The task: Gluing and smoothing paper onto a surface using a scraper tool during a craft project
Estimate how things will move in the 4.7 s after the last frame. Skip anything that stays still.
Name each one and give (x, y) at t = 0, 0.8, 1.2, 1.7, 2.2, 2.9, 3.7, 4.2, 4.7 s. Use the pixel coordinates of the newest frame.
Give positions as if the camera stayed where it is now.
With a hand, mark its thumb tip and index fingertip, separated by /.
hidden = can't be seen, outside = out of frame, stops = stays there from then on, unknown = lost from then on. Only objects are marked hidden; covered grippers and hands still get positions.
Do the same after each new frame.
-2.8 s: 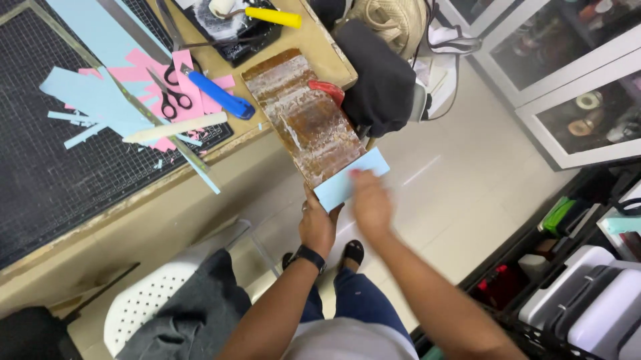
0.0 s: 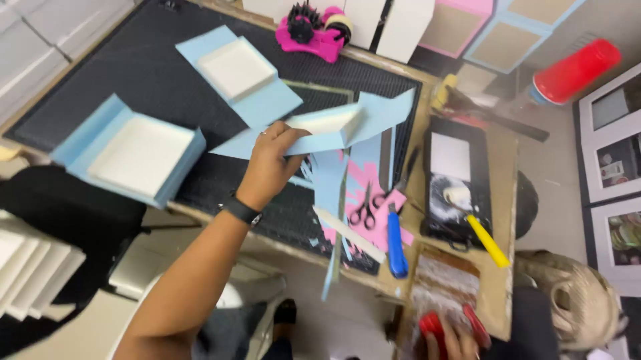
light blue paper-covered box: (322, 127) outside outside outside outside outside outside outside outside
red plastic scraper: (432, 326) (442, 336) stops
yellow-handled glue roller: (477, 226) (477, 226) (477, 226) (484, 220) (476, 186) (487, 187) (472, 180) (477, 244) outside
left hand: (301, 151)/(311, 135) outside outside outside outside outside outside outside outside
right hand: (431, 340)/(430, 333) outside outside (506, 266)/(512, 248) (510, 212)/(501, 205) (517, 211)/(510, 199) (506, 208)/(501, 191) (521, 296)/(509, 272) outside

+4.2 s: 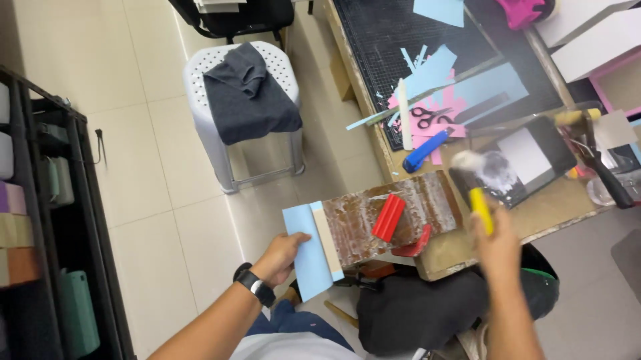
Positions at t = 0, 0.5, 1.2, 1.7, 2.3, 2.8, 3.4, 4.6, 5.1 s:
light blue paper-covered box: (312, 248) (308, 248) (304, 245) (303, 244) (299, 245) (301, 245) (299, 242) stops
yellow-handled glue roller: (476, 195) (326, 239) (318, 232) (326, 220) (314, 239) (325, 271) (334, 289) (350, 300) (315, 237)
left hand: (309, 235)/(305, 235) (300, 235)/(304, 237) (298, 235)/(303, 234) (302, 230)/(301, 235) (294, 235)/(298, 233) (294, 236)/(299, 234) (293, 232)/(296, 232) (293, 230)/(298, 231) (298, 225)/(296, 232)
right hand: (477, 216)/(485, 202) (338, 272)/(337, 248) (329, 265)/(329, 240) (332, 248)/(333, 226) (326, 274)/(323, 249) (337, 304)/(336, 282) (342, 322)/(343, 298) (356, 336)/(359, 313) (321, 268)/(319, 249)

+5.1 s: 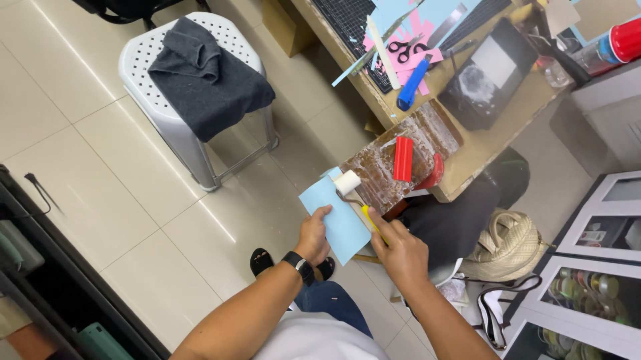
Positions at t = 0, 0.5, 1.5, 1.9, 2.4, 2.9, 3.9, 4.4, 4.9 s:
light blue paper-covered box: (337, 215) (342, 215) (378, 178) (375, 204) (372, 195) (375, 190) (369, 187) stops
red plastic scraper: (403, 159) (403, 159) (442, 147) (324, 225) (336, 215) (342, 215) (392, 232) (369, 213) (382, 227)
yellow-handled glue roller: (362, 205) (459, 123) (485, 99) stops
left hand: (335, 200)/(331, 206) (336, 208)/(337, 203) (380, 187)/(408, 163) (370, 200)/(383, 190) (373, 193)/(378, 185) (386, 180)/(403, 170) (341, 194)/(373, 178) stops
right hand: (376, 231)/(370, 214) (460, 149)/(471, 128) (447, 148)/(455, 146) (341, 196)/(340, 203) (357, 191)/(343, 199) (367, 203)/(340, 200) (382, 244)/(396, 237) (363, 224)/(371, 217) (380, 234)/(386, 229)

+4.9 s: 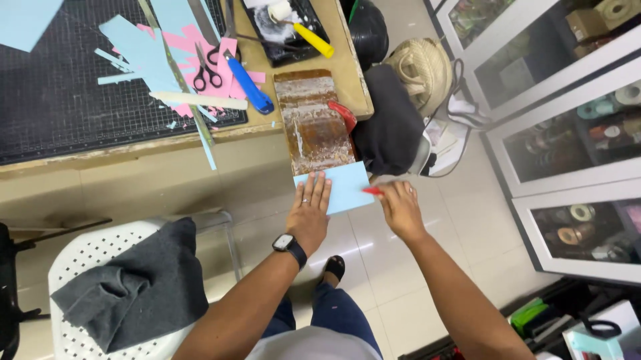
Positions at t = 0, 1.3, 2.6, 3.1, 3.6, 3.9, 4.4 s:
red plastic scraper: (373, 191) (325, 203) (304, 207) (306, 219) (302, 199) (320, 202) (335, 199)
left hand: (328, 217)/(328, 181) (323, 217)/(295, 192) (324, 215)/(299, 196) (320, 219)/(299, 198) (322, 219)/(301, 203) (320, 218)/(297, 198) (324, 216)/(298, 197)
right hand: (379, 198)/(377, 190) (331, 223)/(331, 197) (316, 211)/(308, 205) (318, 217)/(311, 215) (313, 203)/(305, 196) (329, 217)/(326, 204) (341, 214)/(340, 200)

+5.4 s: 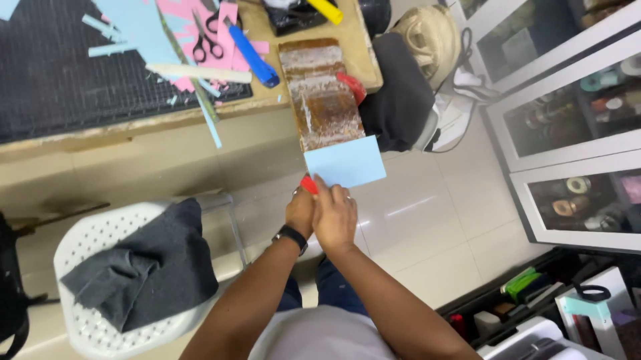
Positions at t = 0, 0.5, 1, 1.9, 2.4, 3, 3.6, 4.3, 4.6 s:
red plastic scraper: (309, 185) (312, 187) (366, 168) (372, 166) (364, 168) (346, 172) (324, 178) (321, 190) (320, 193)
left hand: (323, 197)/(315, 182) (327, 196)/(307, 176) (335, 194)/(309, 178) (329, 196)/(307, 183) (331, 195)/(308, 181) (340, 193)/(316, 178) (340, 195)/(316, 180) (337, 197)/(315, 182) (334, 198)/(313, 183)
right hand: (318, 198)/(314, 179) (322, 200)/(318, 184) (375, 180)/(369, 171) (382, 169)/(377, 162) (376, 170)/(368, 166) (358, 170)/(350, 168) (339, 176)/(329, 173) (336, 187)/(326, 185) (333, 190)/(322, 188)

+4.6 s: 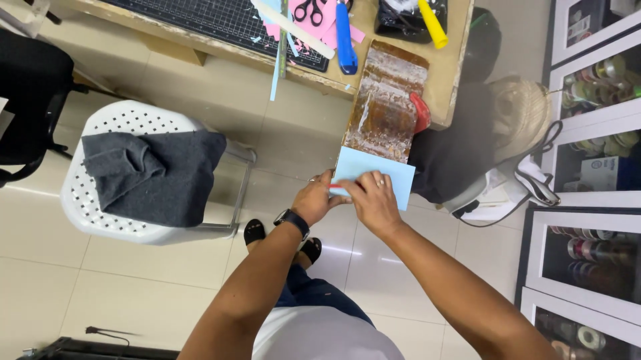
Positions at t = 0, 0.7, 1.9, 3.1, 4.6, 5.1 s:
red plastic scraper: (337, 186) (336, 192) (356, 169) (387, 189) (385, 184) (336, 172)
right hand: (350, 190)/(341, 183) (350, 194)/(342, 190) (363, 181)/(363, 166) (385, 202)/(394, 197) (381, 204)/(391, 193) (332, 189)/(339, 179)

